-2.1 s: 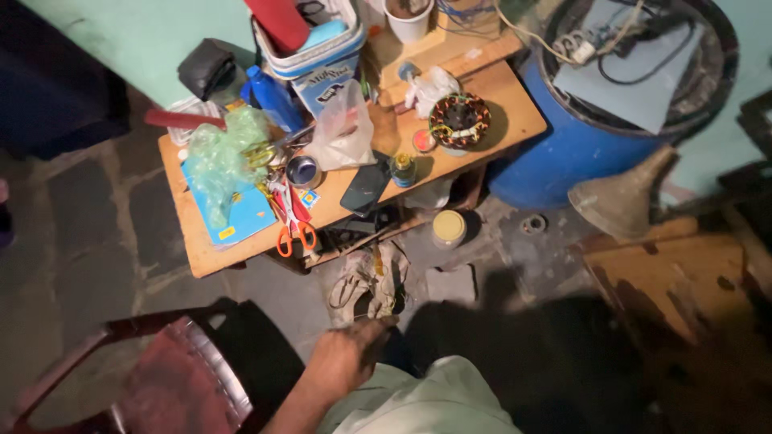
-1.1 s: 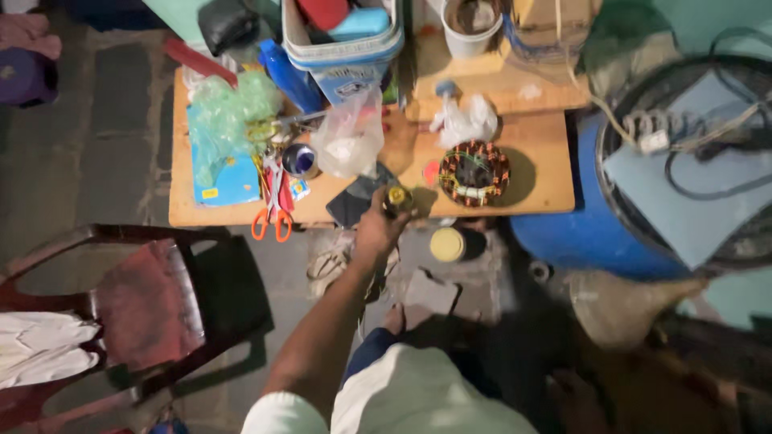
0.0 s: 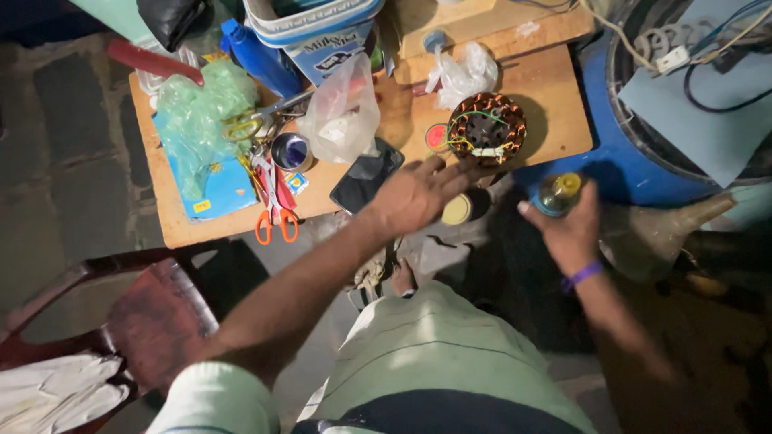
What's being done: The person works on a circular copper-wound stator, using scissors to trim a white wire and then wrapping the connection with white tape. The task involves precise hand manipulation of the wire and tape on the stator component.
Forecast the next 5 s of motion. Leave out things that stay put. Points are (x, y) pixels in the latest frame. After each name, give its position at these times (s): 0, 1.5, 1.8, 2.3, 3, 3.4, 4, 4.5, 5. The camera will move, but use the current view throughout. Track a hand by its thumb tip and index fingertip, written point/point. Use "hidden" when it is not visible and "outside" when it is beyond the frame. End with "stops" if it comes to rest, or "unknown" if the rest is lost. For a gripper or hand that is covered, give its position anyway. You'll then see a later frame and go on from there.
copper-wound circular stator: (486, 129) (463, 87) (460, 92) (460, 87) (480, 82) (489, 63) (480, 72) stops
small bottle with yellow cap: (557, 195) hidden hidden hidden hidden (543, 78) stops
metal shaft: hidden (467, 85) (494, 82) (494, 82) (494, 82) (494, 82) (494, 82) (494, 82) (496, 89)
left hand: (441, 198)/(475, 172) (424, 173)/(427, 159) (423, 170)/(425, 158) (423, 169)/(425, 157) (430, 144)/(424, 163) (439, 143)/(435, 162) (451, 139)/(454, 132) (457, 153)/(458, 142) (416, 140)/(407, 119)
right hand: (522, 206)/(560, 181) (487, 103)/(476, 93) (492, 92)/(487, 92) (501, 87)/(499, 90) (508, 82)/(515, 67) (462, 150)/(452, 125) (456, 151)/(458, 139) (493, 132)/(490, 116) (487, 102)/(486, 82)

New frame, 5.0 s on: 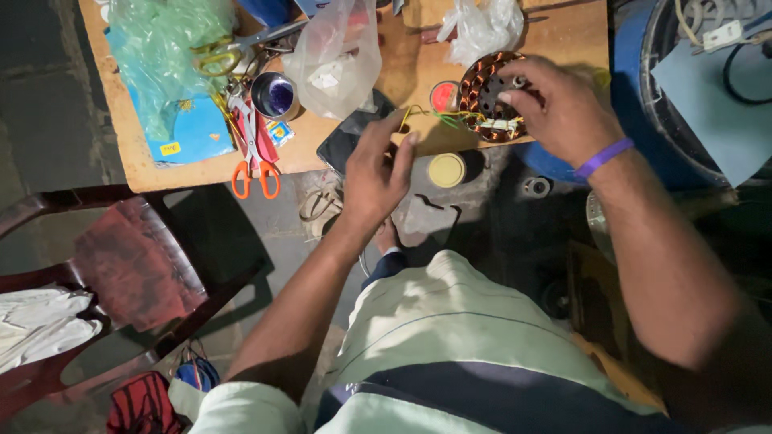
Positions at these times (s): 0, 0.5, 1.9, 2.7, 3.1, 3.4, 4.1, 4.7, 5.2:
copper-wound circular stator: (501, 96) (489, 94) (493, 84) (485, 93) (368, 71) (322, 158) (520, 120) (554, 93) (464, 62)
metal shaft: (516, 83) (510, 81) (491, 52) (470, 86) (522, 168) (446, 128) (418, 64) stops
left hand: (413, 140)/(404, 113) (485, 161)/(467, 59) (498, 112)/(485, 31) (453, 106)/(475, 63) (367, 127)/(343, 33) (340, 207)/(271, 100) (518, 171)/(504, 81) (546, 144)/(555, 28) (323, 171)/(319, 165)
right hand: (503, 97)/(505, 71) (502, 95)/(500, 69) (486, 35)/(478, 4) (517, 115)/(509, 101) (550, 190)/(539, 182) (457, 137)/(456, 129) (564, 169)/(590, 90) (593, 164)/(630, 85) (409, 198)/(403, 183)

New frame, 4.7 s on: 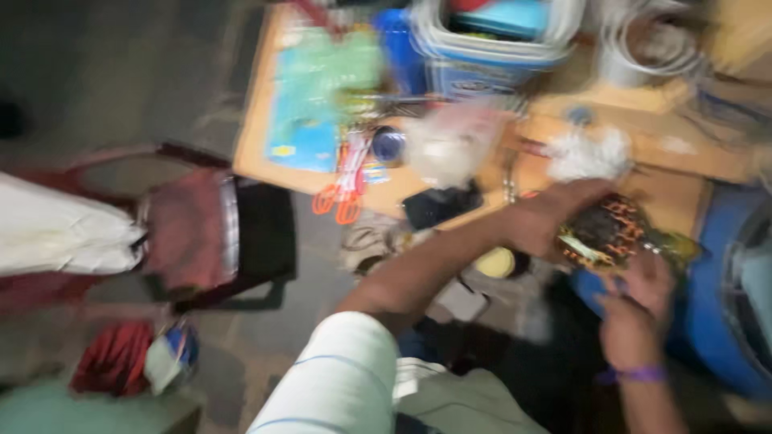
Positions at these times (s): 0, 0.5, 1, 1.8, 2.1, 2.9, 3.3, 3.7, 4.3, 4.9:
copper-wound circular stator: (600, 231) (528, 242) stops
orange-handled scissors: (343, 188) (343, 188) (311, 136) (494, 340) (499, 315) (468, 329) (451, 336) (440, 363) outside outside
thin white wire sleeve: hidden hidden hidden hidden hidden hidden (197, 116) (428, 264) (498, 302) (515, 307)
clear plastic bag with white contents: (451, 145) (451, 145) (451, 145) (472, 109) (465, 77) (422, 151) stops
left hand: (570, 266)/(611, 180) (368, 207)/(366, 200) (322, 176)/(317, 162) (497, 169)/(513, 155) (524, 127)/(533, 106) (282, 62)/(286, 67) (205, 117)/(210, 125) (428, 261)/(426, 264) (497, 326)/(495, 279) (515, 311)/(531, 302)
right hand: (602, 299)/(652, 247) (431, 261)/(432, 246) (352, 187)/(377, 168) (483, 369)/(493, 356) (450, 352)/(464, 340) (444, 361)/(463, 349) (432, 372)/(451, 358) (426, 385)/(427, 356) (476, 396)/(477, 369) (505, 387)/(489, 375)

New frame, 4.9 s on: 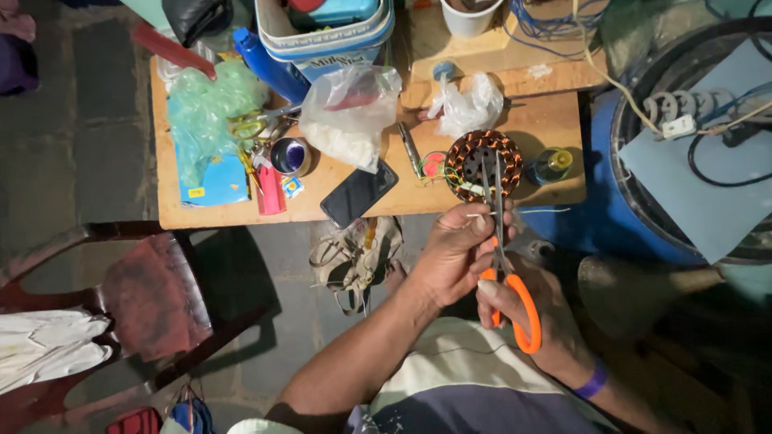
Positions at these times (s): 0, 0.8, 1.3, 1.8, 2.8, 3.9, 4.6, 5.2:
orange-handled scissors: (502, 268) (551, 204) (534, 169) (534, 226) (542, 190) (527, 183) (487, 234) (489, 209)
thin white wire sleeve: (482, 216) (484, 217) (481, 208) (495, 203) (457, 205) (488, 230) (484, 180) (489, 199)
left hand: (483, 219)/(496, 207) (458, 212)/(473, 204) (469, 209)/(482, 202) (463, 194)/(477, 188) (454, 208)/(467, 206) (476, 227)/(487, 227) (467, 182)/(480, 173) (482, 204)/(496, 195)
right hand: (490, 284)/(477, 282) (514, 235)/(543, 217) (503, 223)/(528, 203) (496, 296)/(509, 271) (494, 258)/(513, 241) (498, 244)/(520, 225) (496, 288)/(476, 288) (494, 260)/(488, 269)

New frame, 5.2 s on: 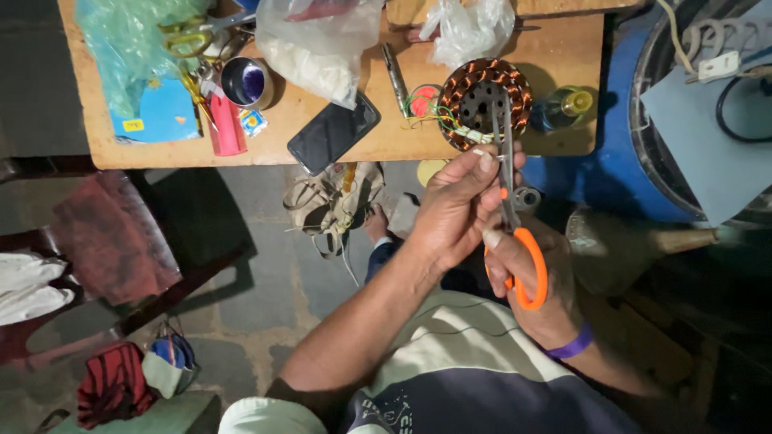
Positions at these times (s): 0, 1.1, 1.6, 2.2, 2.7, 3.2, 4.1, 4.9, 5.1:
orange-handled scissors: (510, 219) (567, 101) (524, 187) stops
thin white wire sleeve: (492, 156) (380, 101) (386, 110) (506, 203) (504, 195) (513, 164) (481, 136) (484, 132) (487, 132)
left hand: (484, 162)/(501, 151) (378, 104)/(378, 98) (387, 111)/(388, 105) (504, 213)/(509, 206) (501, 209)/(508, 197) (474, 179)/(483, 166) (458, 147)/(464, 136) (484, 139)/(477, 126) (486, 140)/(480, 128)
right hand: (494, 236)/(485, 243) (562, 133)/(577, 110) (554, 165)/(568, 141) (516, 208)/(513, 201) (515, 195)/(511, 189) (530, 154)/(524, 153) (495, 137)/(486, 129) (498, 132)/(492, 122) (500, 134)/(496, 125)

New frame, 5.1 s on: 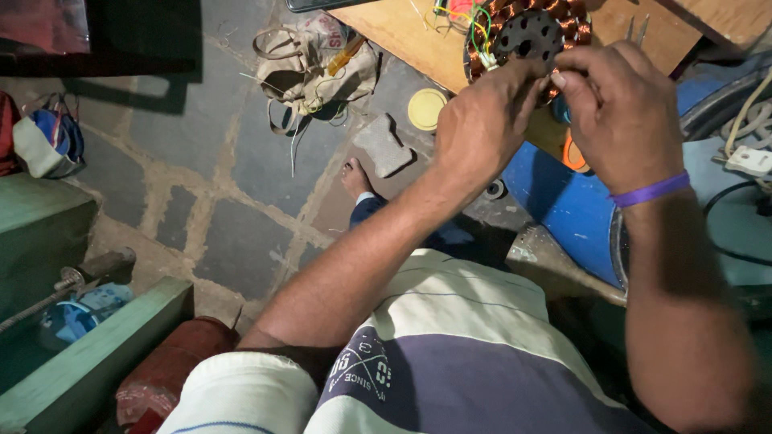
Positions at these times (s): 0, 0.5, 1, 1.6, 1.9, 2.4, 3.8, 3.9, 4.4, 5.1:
thin white wire sleeve: (554, 71) (552, 75) (553, 77) (555, 78) (582, 71) (572, 61) (566, 59) (566, 58) (569, 56) (587, 49)
left hand: (542, 83)/(538, 69) (540, 87)/(533, 72) (543, 93)/(546, 66) (546, 95)/(547, 74) (546, 83)/(548, 62) (551, 79)/(551, 57) stops
right hand: (566, 80)/(570, 67) (564, 82)/(567, 68) (567, 83)/(568, 74) (571, 77)/(573, 71) (600, 58)/(642, 26) (593, 48)/(604, 33) (584, 52)/(593, 40) (584, 53)/(593, 40) (587, 47)/(615, 24) (576, 49)/(590, 31)

